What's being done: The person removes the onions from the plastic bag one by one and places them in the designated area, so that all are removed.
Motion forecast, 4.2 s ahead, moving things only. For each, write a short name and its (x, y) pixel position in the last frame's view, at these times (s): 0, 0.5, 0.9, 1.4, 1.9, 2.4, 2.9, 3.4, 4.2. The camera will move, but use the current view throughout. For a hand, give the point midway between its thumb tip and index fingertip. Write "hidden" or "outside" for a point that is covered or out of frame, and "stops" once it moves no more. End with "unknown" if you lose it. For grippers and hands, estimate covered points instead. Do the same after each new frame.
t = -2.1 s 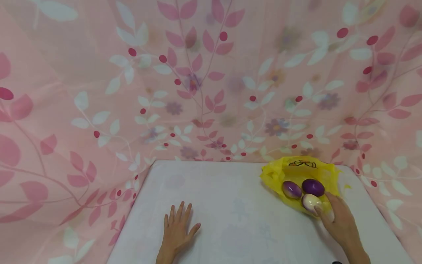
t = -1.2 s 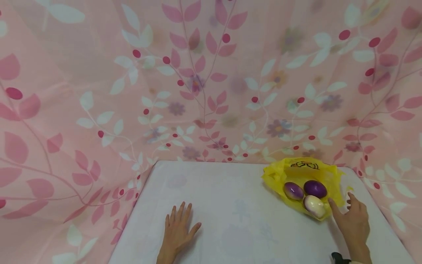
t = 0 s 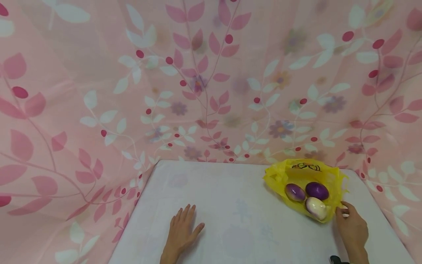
left hand: (198, 216) (220, 214) (237, 208) (252, 204) (267, 206) (282, 207) (295, 207) (308, 211) (318, 214)

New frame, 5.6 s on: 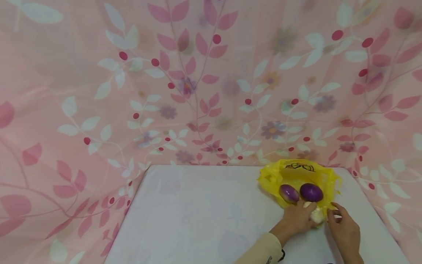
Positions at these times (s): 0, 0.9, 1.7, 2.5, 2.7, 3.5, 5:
white and purple onion: (314, 213) (314, 212) (298, 215) (257, 197) (248, 194) (217, 189) (192, 193)
left hand: (317, 218) (317, 218) (300, 219) (257, 199) (247, 196) (216, 190) (190, 194)

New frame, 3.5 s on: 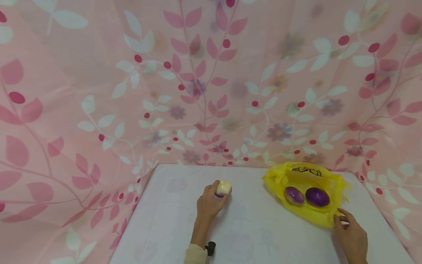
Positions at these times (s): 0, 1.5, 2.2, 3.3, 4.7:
white and purple onion: (223, 188) (198, 192) stops
left hand: (222, 189) (196, 193) (195, 188) (242, 188) (285, 197)

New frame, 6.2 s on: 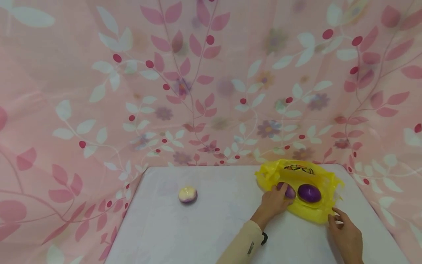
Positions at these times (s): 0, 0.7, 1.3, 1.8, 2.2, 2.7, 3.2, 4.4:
light purple onion: (286, 191) (286, 192) (290, 191) (291, 192) (290, 193) (290, 194) (287, 193) (245, 190)
left hand: (291, 195) (289, 195) (295, 194) (298, 197) (297, 197) (296, 197) (293, 198) (249, 193)

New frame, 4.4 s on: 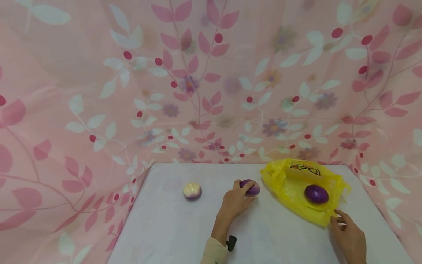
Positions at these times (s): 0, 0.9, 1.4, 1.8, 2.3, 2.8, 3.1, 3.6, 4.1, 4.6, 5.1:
light purple onion: (249, 188) (217, 186) (215, 189) stops
left hand: (254, 191) (221, 188) (218, 189) (217, 189) (219, 187) (230, 184) (241, 187) (264, 187) (284, 190) (292, 191) (302, 194)

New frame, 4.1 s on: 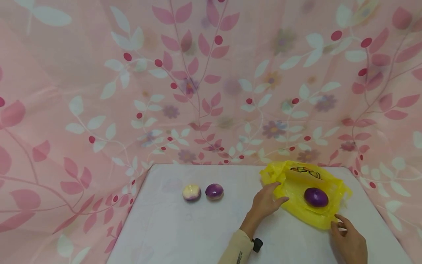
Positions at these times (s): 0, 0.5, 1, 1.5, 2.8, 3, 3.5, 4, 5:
dark purple onion: (316, 197) (316, 197) (316, 197) (316, 197) (318, 199) (318, 199) (318, 199) (315, 199) (298, 196)
left hand: (284, 192) (292, 193) (302, 196) (317, 201) (322, 200) (324, 201) (322, 202) (319, 200) (301, 197)

